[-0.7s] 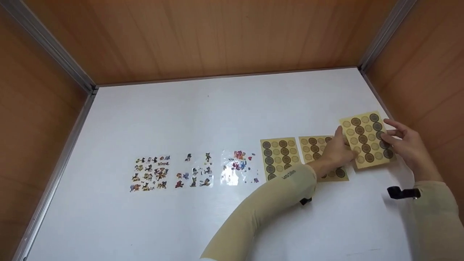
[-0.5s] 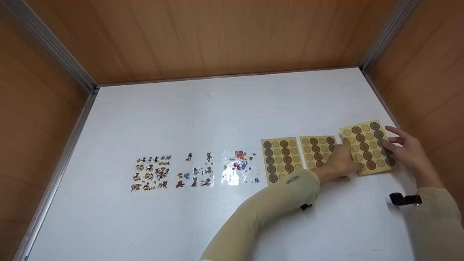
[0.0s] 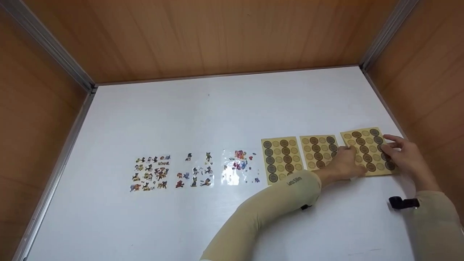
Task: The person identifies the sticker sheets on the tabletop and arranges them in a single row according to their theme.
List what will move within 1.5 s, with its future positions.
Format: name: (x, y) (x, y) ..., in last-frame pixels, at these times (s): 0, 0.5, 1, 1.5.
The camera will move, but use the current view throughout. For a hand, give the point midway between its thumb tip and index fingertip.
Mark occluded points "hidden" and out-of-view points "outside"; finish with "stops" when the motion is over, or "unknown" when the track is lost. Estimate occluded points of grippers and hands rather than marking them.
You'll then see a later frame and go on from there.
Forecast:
left hand: (356, 157) (359, 163) (363, 172) (364, 164)

